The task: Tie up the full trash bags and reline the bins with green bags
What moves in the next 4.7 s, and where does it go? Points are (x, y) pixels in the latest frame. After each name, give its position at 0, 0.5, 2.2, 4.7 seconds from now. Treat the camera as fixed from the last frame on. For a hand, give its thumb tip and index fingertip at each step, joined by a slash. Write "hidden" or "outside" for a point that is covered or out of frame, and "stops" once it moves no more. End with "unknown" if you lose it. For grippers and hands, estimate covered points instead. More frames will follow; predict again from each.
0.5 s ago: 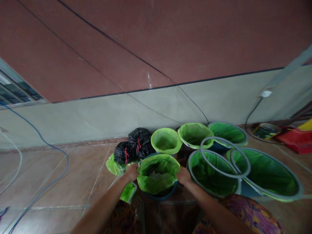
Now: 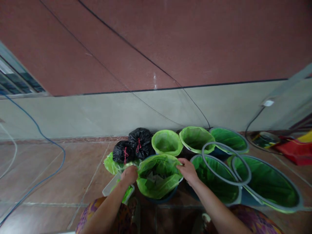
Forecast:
right hand: (178, 167)/(175, 162) (172, 170)/(171, 162) (171, 170)/(170, 164) (175, 166)/(181, 160)

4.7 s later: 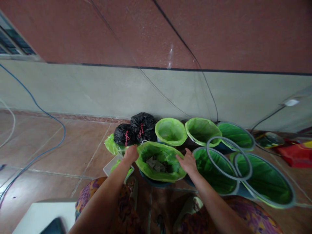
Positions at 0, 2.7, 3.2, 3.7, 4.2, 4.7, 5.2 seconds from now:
left hand: (135, 153)/(137, 149) (144, 166)/(149, 161) (139, 147)/(140, 149) (142, 150)/(142, 145) (136, 144)/(138, 145) (137, 142)/(139, 144) (149, 136)/(150, 138)
right hand: (178, 155)/(184, 150) (178, 174)/(176, 165) (184, 159)/(186, 151) unknown

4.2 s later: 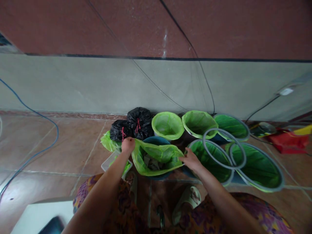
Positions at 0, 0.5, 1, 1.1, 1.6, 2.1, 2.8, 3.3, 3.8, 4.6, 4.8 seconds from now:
left hand: (133, 139)/(134, 141) (133, 138)/(136, 140) (144, 131)/(145, 134) (145, 130)/(146, 132) (166, 135)/(169, 135) (161, 144)/(163, 148) (158, 142)/(159, 145) (163, 151)/(161, 155) (166, 151)/(164, 158) (162, 149)/(163, 151) (162, 151)/(164, 152)
right hand: (180, 157)/(183, 149) (187, 145)/(185, 141) (183, 137)/(181, 134) (180, 136)/(179, 134) (156, 144)/(155, 143) (173, 132)/(171, 133) (166, 146)/(168, 154) (164, 148)/(164, 155) (172, 138)/(172, 135) (165, 151)/(163, 153) (166, 147)/(160, 146)

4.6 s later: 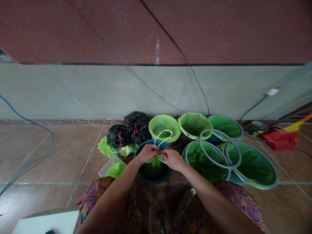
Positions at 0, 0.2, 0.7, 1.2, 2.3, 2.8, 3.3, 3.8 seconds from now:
right hand: (162, 154)/(160, 157) (163, 150)/(158, 149) (161, 156)/(157, 153) (165, 150)/(163, 150) (165, 141)/(162, 142) (162, 152)/(161, 155) (163, 151)/(160, 151) (159, 151)/(158, 155)

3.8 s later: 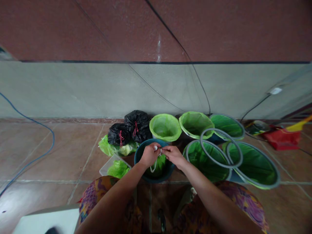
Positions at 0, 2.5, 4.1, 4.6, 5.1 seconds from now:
green drawstring bag with paper trash: (156, 164) (112, 129) (117, 136) stops
clear plastic tub: (115, 168) (115, 168) hidden (112, 170) (108, 171)
empty green bin liner: (118, 170) (118, 170) hidden (109, 168) (120, 151)
left hand: (159, 150)/(162, 150) (114, 140)/(107, 136) unknown
right hand: (160, 151)/(159, 154) (115, 121)/(115, 119) (129, 158)/(128, 156) (113, 160)/(110, 161) (134, 140)/(135, 140)

